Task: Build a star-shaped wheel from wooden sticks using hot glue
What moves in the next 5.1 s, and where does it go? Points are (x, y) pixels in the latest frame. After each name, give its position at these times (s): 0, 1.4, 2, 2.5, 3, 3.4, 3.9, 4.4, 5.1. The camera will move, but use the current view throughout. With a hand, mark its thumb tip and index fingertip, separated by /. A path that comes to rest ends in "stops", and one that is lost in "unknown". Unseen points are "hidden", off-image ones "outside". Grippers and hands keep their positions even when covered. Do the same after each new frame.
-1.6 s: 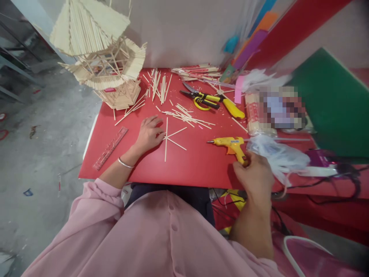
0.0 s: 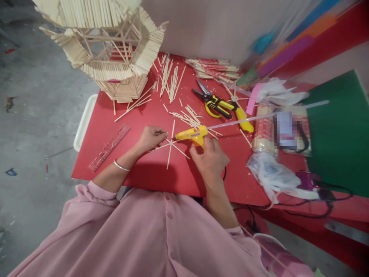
yellow hot glue gun: (195, 135) (197, 134) (196, 135) (193, 136) (196, 136) (214, 147) (216, 150) stops
right hand: (195, 144)/(203, 136) (196, 144)/(202, 136) (197, 144)/(203, 137) (193, 145)/(199, 137) (195, 145)/(202, 138) (203, 154)/(215, 150) (209, 156)/(220, 151) (172, 145)/(173, 133) (177, 171)/(176, 166)

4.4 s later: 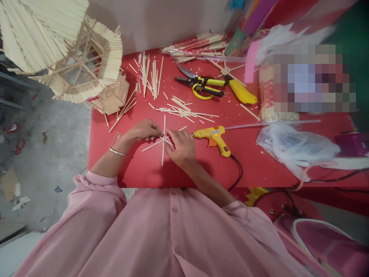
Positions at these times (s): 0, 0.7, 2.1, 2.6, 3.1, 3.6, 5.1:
right hand: (166, 141)/(165, 129) (173, 166)/(171, 162) (168, 156)/(164, 155) (170, 138)/(166, 135) stops

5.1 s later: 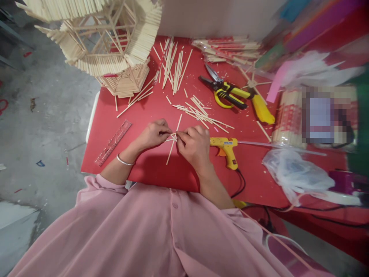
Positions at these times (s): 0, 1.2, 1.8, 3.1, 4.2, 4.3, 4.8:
left hand: (169, 133)/(173, 135) (169, 133)/(173, 135) (169, 132)/(173, 134) (166, 125)/(169, 127) (161, 120)/(164, 121) (160, 119)/(163, 121) (160, 118)/(162, 118)
right hand: (179, 136)/(176, 133) (178, 136)/(176, 133) (178, 136)/(176, 134) (210, 126)/(209, 126) (193, 105)/(189, 106) (194, 105)/(190, 106) (201, 115)/(200, 114)

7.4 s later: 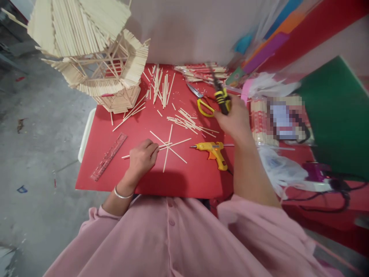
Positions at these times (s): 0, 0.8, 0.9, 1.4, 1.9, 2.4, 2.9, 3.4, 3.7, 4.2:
black and yellow snips: (221, 95) (178, 176) stops
right hand: (213, 111)/(220, 99) (175, 184)/(174, 172) stops

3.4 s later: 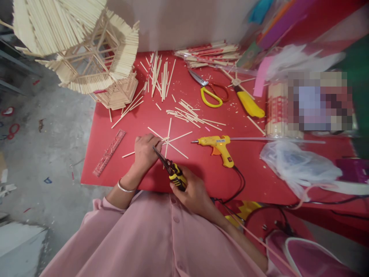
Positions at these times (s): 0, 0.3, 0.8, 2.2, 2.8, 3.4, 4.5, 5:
black and yellow snips: (175, 172) (174, 172) (174, 173) (186, 165) (180, 161) (179, 170) (181, 172) (185, 169)
long thin wooden stick: (145, 148) (145, 148) (144, 148) (148, 150) (150, 156) (144, 169) (145, 166) (141, 163)
left hand: (162, 140)/(160, 144) (162, 140)/(160, 144) (163, 140)/(160, 143) (161, 141)/(160, 146) (163, 151)/(166, 154) (161, 162)/(166, 168) (163, 162)/(161, 169) (158, 153)/(162, 158)
right hand: (174, 182)/(172, 167) (173, 182)/(172, 168) (173, 182)/(172, 168) (187, 180)/(183, 157) (182, 173)/(184, 148) (181, 179)/(177, 158) (185, 186)/(183, 155) (188, 187)/(181, 160)

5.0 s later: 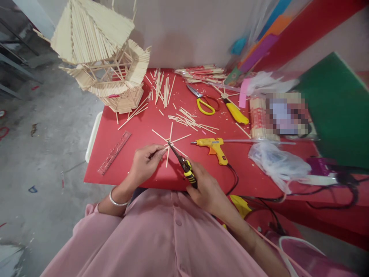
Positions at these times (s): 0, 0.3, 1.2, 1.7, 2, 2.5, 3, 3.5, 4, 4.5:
black and yellow snips: (186, 167) (186, 171) (189, 160) (181, 167) (187, 166) (184, 165) (185, 165) (187, 165) (193, 164) (210, 110)
long thin wooden stick: (149, 158) (149, 157) (149, 149) (145, 152) (135, 149) (133, 150) (137, 149) (132, 149) (136, 153) (144, 155)
left hand: (165, 149)/(168, 154) (165, 150)/(169, 152) (163, 146)/(162, 145) (157, 147)/(157, 153) (152, 143)/(150, 146) (149, 141)/(150, 145) (154, 141)/(153, 145) (148, 141)/(147, 144) (148, 144)/(150, 146) (160, 144)/(160, 148)
right hand: (190, 183)/(183, 158) (187, 186)/(176, 166) (189, 174)/(189, 156) (186, 181)/(181, 161) (189, 179)/(184, 159) (186, 179)/(180, 160) (187, 180)/(182, 162) (189, 180)/(182, 162) (195, 173)/(196, 156) (204, 120)/(216, 112)

